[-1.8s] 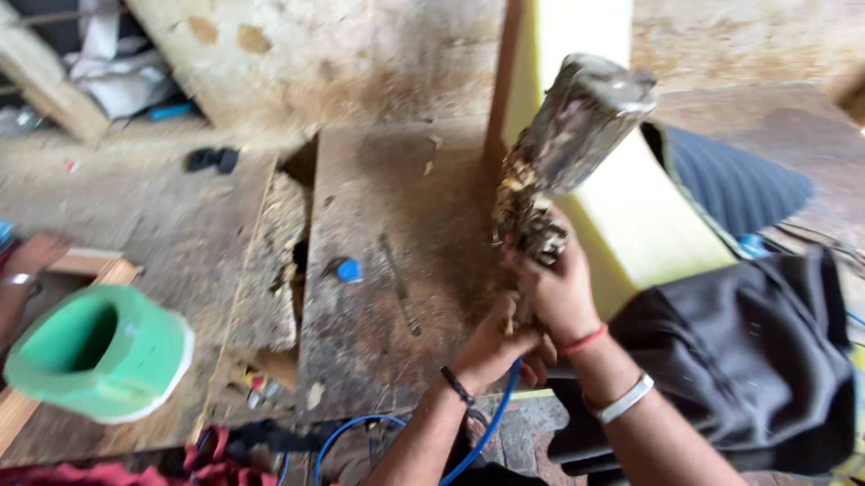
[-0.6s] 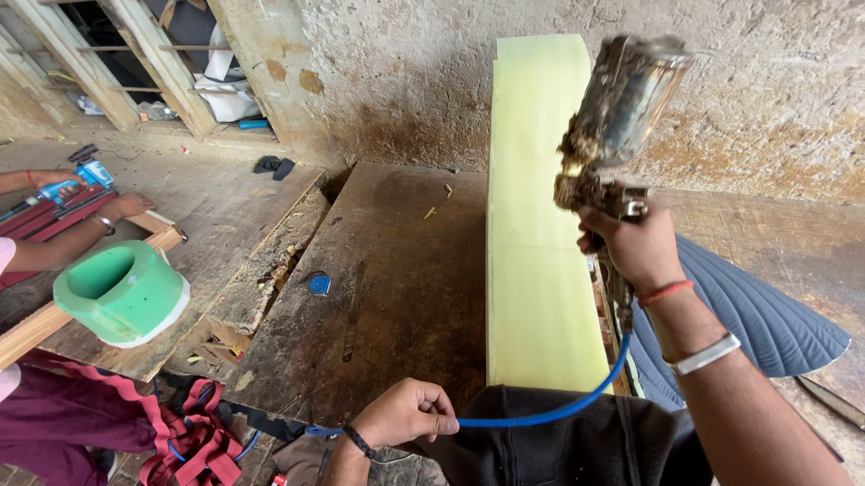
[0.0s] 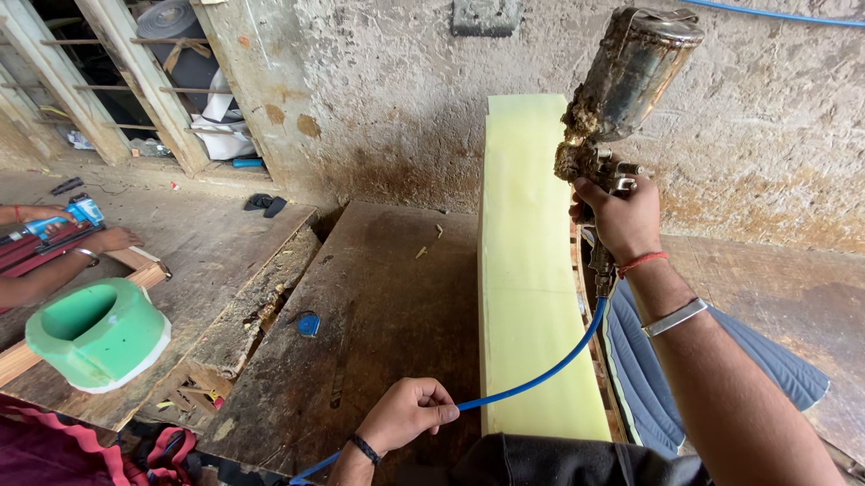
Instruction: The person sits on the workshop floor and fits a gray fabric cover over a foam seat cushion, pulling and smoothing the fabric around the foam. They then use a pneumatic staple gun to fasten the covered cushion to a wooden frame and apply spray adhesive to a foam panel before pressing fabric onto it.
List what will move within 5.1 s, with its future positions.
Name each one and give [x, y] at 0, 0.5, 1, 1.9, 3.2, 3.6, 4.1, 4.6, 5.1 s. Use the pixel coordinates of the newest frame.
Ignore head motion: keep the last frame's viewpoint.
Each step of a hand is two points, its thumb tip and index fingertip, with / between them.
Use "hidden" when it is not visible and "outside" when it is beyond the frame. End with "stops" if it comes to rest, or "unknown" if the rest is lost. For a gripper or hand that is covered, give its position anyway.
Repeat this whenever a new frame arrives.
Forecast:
metal adhesive spray gun: [615, 124] [605, 54] [624, 40] [686, 196] [673, 360] [705, 296] [718, 259] [799, 205] [795, 147]
blue air hose: [473, 404] [456, 374] [459, 359] [473, 418] outside [462, 455] [468, 427] [465, 401] [462, 381]
left hand: [459, 412]/[450, 415] [439, 387]/[433, 398] [440, 373]/[435, 384] [452, 411]/[448, 406] outside/[439, 462] [441, 436]/[433, 421] [444, 411]/[435, 403] [445, 391]/[437, 389] [441, 374]/[434, 375]
right hand: [579, 184]/[586, 185] [575, 109]/[582, 110] [594, 90]/[602, 86] [660, 247]/[660, 242] [657, 440]/[651, 427] [665, 366]/[665, 357] [681, 334]/[682, 319] [722, 283]/[722, 272] [720, 228]/[721, 214]

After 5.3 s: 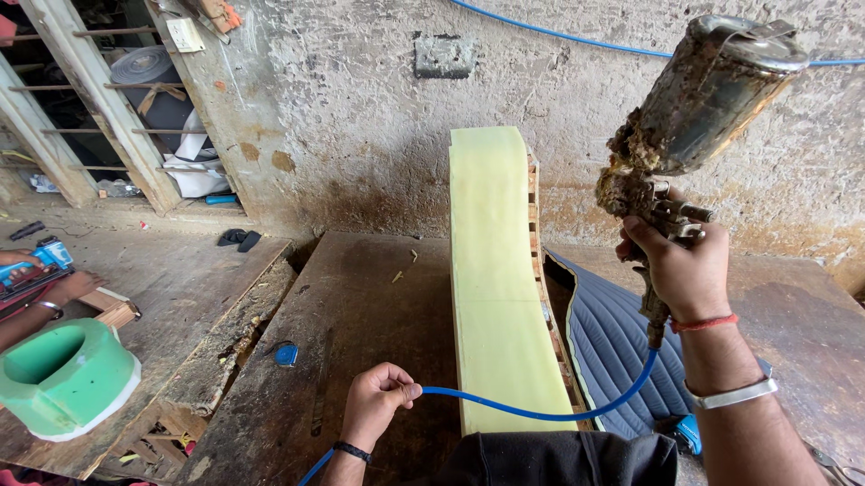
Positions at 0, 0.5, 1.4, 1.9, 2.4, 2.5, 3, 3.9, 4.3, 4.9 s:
metal adhesive spray gun: [674, 153] [660, 234] [642, 283] [654, 311] [678, 324] [678, 302] [648, 244] [600, 301] [620, 379] [637, 342]
blue air hose: [438, 390] [458, 416] [450, 441] [460, 462] [471, 470] [463, 460] [433, 439] [452, 474] outside outside
left hand: [417, 384]/[410, 386] [436, 402]/[428, 399] [433, 427]/[423, 419] [445, 445]/[437, 431] [450, 450]/[443, 437] [441, 442]/[435, 431] [414, 429]/[406, 422] [429, 455]/[424, 438] outside/[464, 469] outside
right hand: [632, 219]/[634, 209] [634, 295]/[635, 291] [619, 342]/[618, 330] [633, 369]/[633, 365] [654, 378]/[654, 362] [649, 356]/[649, 341] [617, 306]/[619, 295] [601, 359]/[602, 358] [637, 440]/[629, 437] [632, 400]/[630, 381]

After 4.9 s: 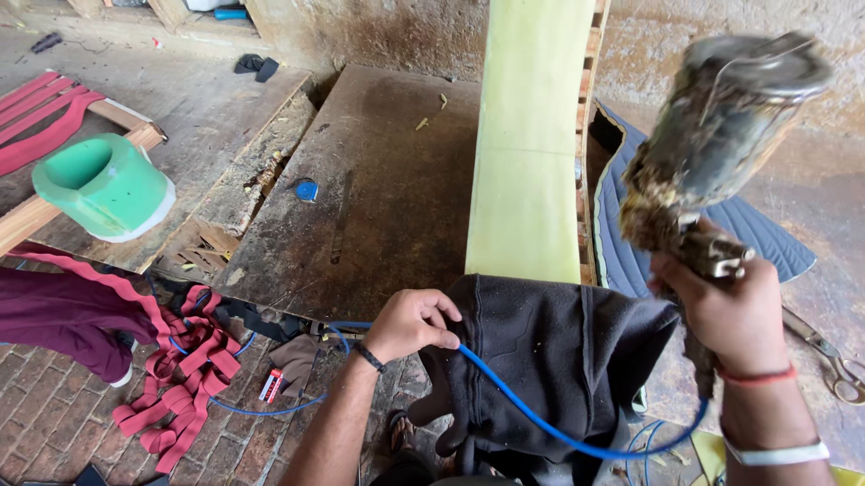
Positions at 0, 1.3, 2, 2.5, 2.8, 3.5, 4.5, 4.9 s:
metal adhesive spray gun: [700, 186] [270, 174] [260, 185] [272, 178] stops
blue air hose: [473, 358] [215, 321] [223, 315] [222, 317] [212, 295] [352, 387] stops
gray fabric cover: [547, 362] [547, 362] [547, 362] [547, 362] [547, 362] [547, 362] [560, 337] [539, 339]
left hand: [455, 344]/[453, 321] [177, 309]/[185, 310] [168, 317]/[174, 317] [162, 333]/[170, 333] [193, 287]/[199, 287] [248, 336]/[256, 335] [476, 434]/[472, 438] outside/[528, 404]
right hand: [662, 261]/[666, 241] [268, 211]/[289, 199] [265, 224]/[287, 208] [274, 211]/[297, 199] [269, 214]/[299, 201] [330, 326]/[355, 315] outside/[621, 476] [594, 424]/[614, 393]

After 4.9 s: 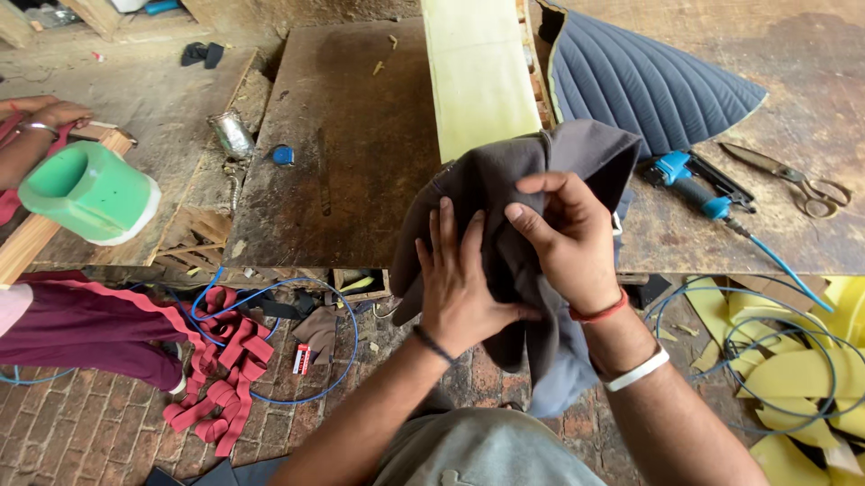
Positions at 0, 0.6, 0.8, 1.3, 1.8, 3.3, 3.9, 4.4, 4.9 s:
gray fabric cover: [514, 236] [461, 187] [482, 183] [484, 180] [482, 179] [478, 199] [458, 170] [500, 188] [489, 180]
left hand: [520, 292]/[464, 217] [391, 73]/[405, 73] [405, 137]/[425, 97] [395, 80]/[407, 78] [408, 68]/[418, 72] [411, 138]/[404, 131] [474, 182]/[469, 142] [484, 163]/[469, 159] [483, 161]/[467, 135]
right hand: [515, 216]/[524, 186] [568, 133]/[562, 85] [573, 92]/[564, 76] [536, 107]/[534, 105] [535, 114]/[538, 113] [423, 86]/[417, 78] [433, 81]/[425, 76] [493, 117]/[500, 83] [521, 68]/[514, 61]

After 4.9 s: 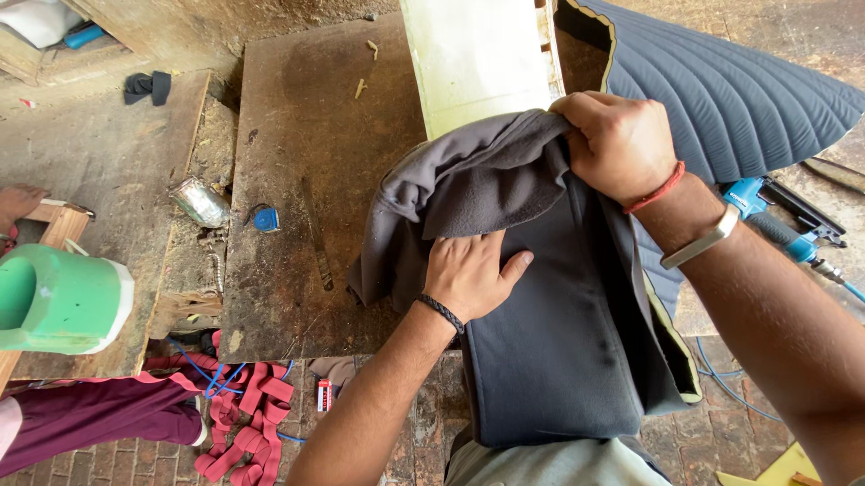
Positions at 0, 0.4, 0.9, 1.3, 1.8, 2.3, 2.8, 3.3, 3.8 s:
gray fabric cover: [530, 250] [543, 271] [539, 266] [507, 233] [520, 256] [478, 224] [485, 212] [503, 189] [489, 177]
left hand: [529, 250]/[500, 209] [564, 232]/[562, 192] [568, 216]/[560, 178] [518, 278]/[524, 239] [381, 181]/[380, 171] [415, 52]/[410, 37] [385, 49]/[408, 40] [434, 81]/[420, 61] [451, 184]/[456, 170]
right hand: [574, 123]/[565, 114] [565, 141]/[566, 133] [581, 177]/[587, 174] [566, 164]/[571, 161] [571, 229]/[589, 220] [485, 113]/[483, 82] [519, 81]/[523, 58] [402, 246]/[440, 163] [438, 190]/[443, 189]

